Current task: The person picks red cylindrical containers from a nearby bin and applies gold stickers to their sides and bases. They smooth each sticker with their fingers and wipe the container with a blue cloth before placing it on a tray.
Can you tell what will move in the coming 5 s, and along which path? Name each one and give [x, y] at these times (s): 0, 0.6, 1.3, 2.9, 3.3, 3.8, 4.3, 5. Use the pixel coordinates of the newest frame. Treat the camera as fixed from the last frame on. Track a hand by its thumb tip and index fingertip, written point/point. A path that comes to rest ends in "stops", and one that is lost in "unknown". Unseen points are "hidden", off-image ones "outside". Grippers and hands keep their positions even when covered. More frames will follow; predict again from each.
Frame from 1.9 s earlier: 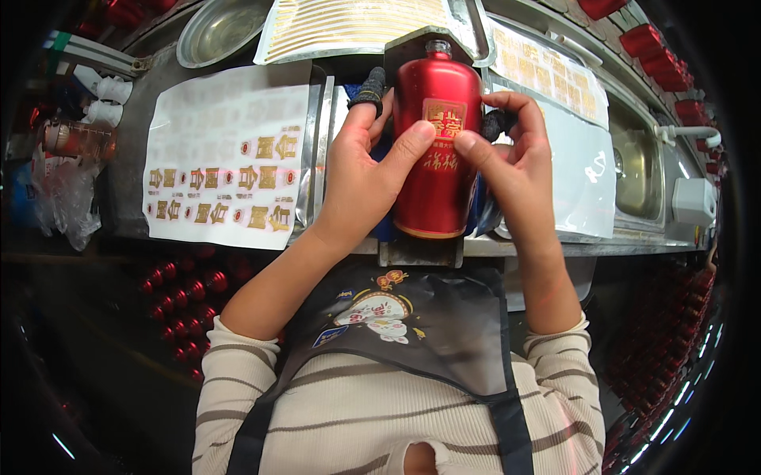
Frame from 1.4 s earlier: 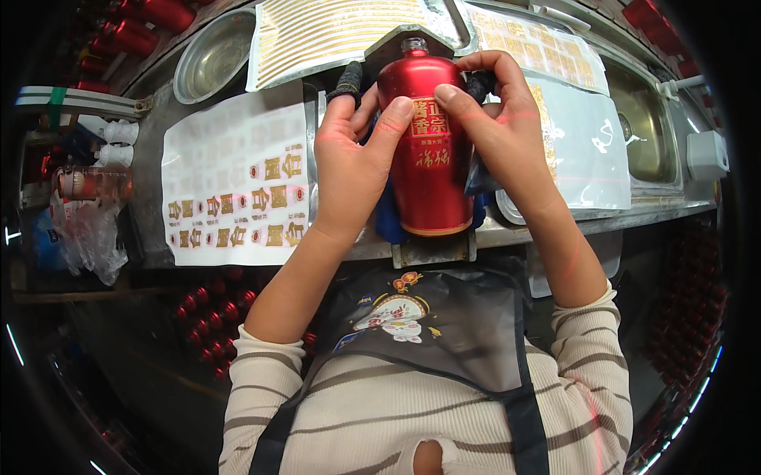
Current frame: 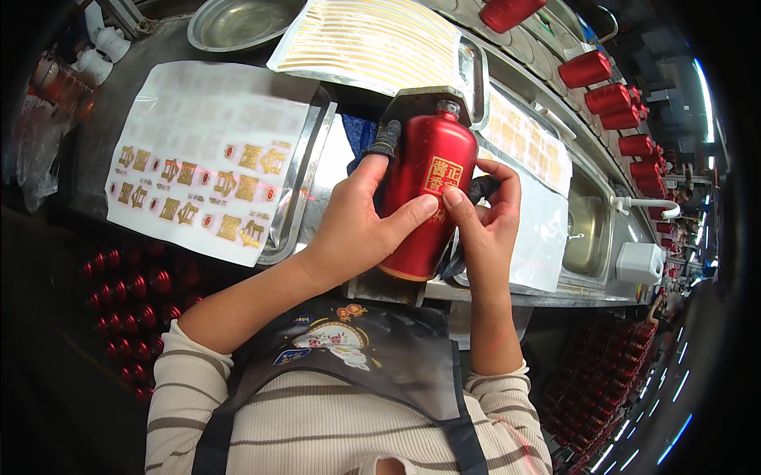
dark blue squeegee: [473, 208] [470, 208] [462, 215] [509, 203] [460, 247] [466, 259] stops
gold two-character sticker: [257, 156] [257, 156] [257, 156] [257, 156] [257, 156] [257, 156] [262, 123] [248, 48]
left hand: [431, 198]/[404, 179] [424, 188]/[399, 181] [420, 207]/[403, 169] [413, 275]/[421, 182] [418, 265]/[437, 187] [347, 229]/[330, 162] [258, 98]/[243, 76] [236, 23]/[229, 20]
right hand: [447, 189]/[479, 162] [441, 190]/[475, 163] [457, 204]/[474, 177] [511, 205]/[515, 190] [446, 231]/[454, 210] [456, 236]/[471, 218] [464, 227]/[467, 210] [466, 226]/[465, 211]

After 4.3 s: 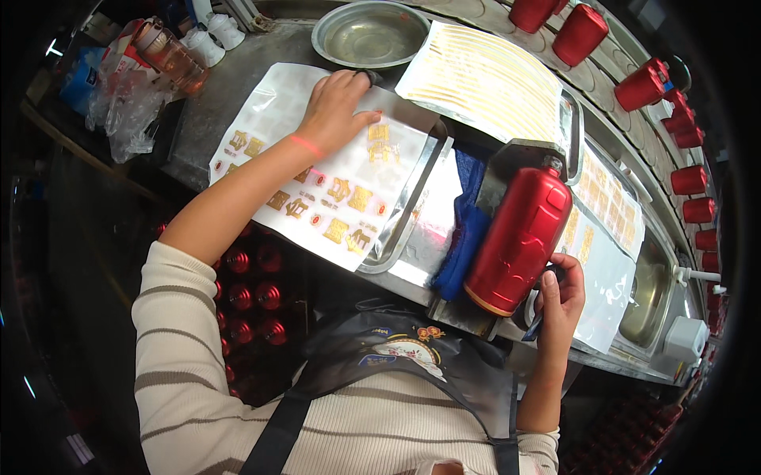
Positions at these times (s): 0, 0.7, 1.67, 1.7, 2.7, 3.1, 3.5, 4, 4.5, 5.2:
dark blue squeegee: [539, 297] [540, 300] [543, 290] [541, 282] [556, 246] stops
gold two-character sticker: [378, 141] [370, 67] [528, 196] [535, 209] [531, 234] stops
left hand: [375, 116]/[363, 92] [359, 41]/[352, 36] [497, 161]/[522, 122] [514, 169]/[536, 132] [551, 190]/[564, 164] [551, 191]/[568, 163] [558, 189]/[557, 175] [551, 177]/[562, 152] [519, 254]/[499, 209] [538, 195]/[524, 172]
right hand: [543, 273]/[548, 258] [545, 273]/[547, 258] [499, 308]/[543, 241] [504, 311]/[544, 241] [530, 253]/[553, 219] [529, 254]/[552, 219] [532, 252]/[554, 219] [533, 252]/[554, 220] [534, 251]/[558, 215] [561, 203]/[569, 183]

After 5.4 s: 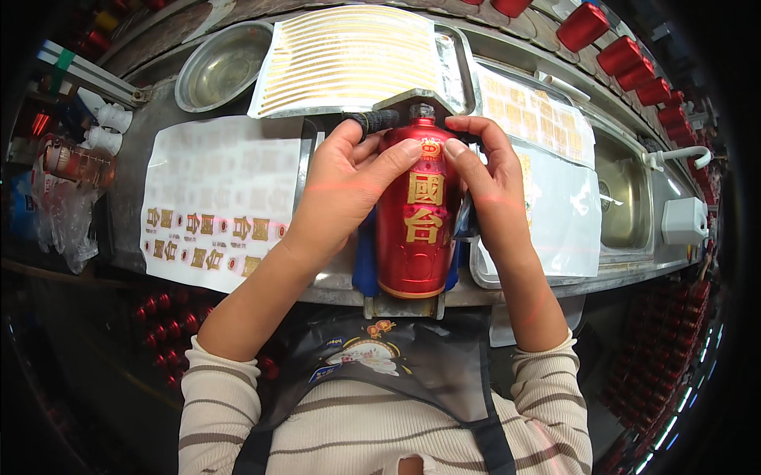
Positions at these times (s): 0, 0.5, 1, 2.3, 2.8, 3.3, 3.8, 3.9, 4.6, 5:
dark blue squeegee: [466, 196] [464, 200] [466, 200] [470, 242] [475, 234] [477, 108] [479, 141] [457, 139] [469, 246] [478, 242]
left hand: [418, 144]/[405, 127] [424, 139]/[405, 129] [430, 129]/[413, 127] [418, 229]/[385, 194] [416, 228]/[379, 198] [424, 241]/[383, 210] [417, 236]/[382, 203] [401, 226]/[375, 203] [406, 238]/[395, 186] [420, 271]/[413, 234]
right hand: [444, 144]/[450, 122] [437, 144]/[444, 127] [441, 143]/[445, 127] [447, 218]/[465, 164] [475, 196]/[470, 172] [455, 129]/[462, 104] [454, 157]/[453, 134] [447, 168]/[438, 151] [474, 227]/[493, 217] [484, 211]/[485, 213]

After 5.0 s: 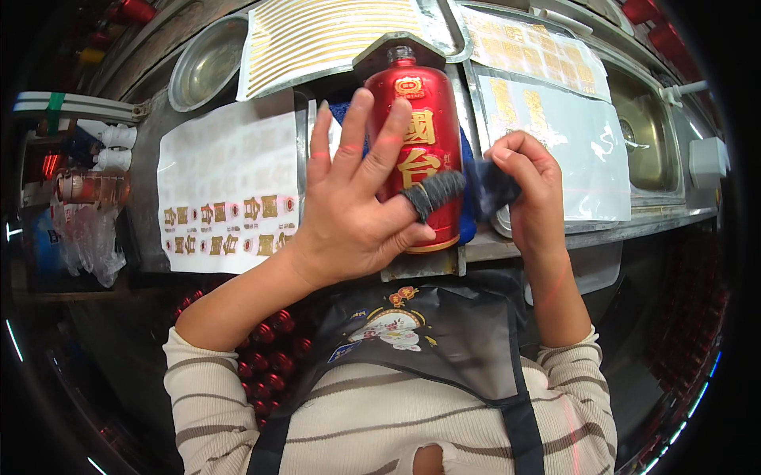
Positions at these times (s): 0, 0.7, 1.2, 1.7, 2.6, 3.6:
dark blue squeegee: [491, 186] [466, 200] [472, 192] [403, 118] [561, 201] [641, 199]
narrow gold strip sticker: [542, 175] [542, 175] [542, 175] [542, 174] [543, 174] [603, 146]
left hand: [430, 225]/[419, 187] [378, 165]/[381, 135] [409, 123]/[382, 118] [387, 266]/[388, 222] [367, 176]/[341, 131] [429, 288]/[415, 259]
right hand: [491, 152]/[493, 154] [426, 180]/[461, 159] [452, 167]/[469, 157] [428, 162]/[407, 152] [546, 174]/[563, 165] [630, 147]/[636, 153]

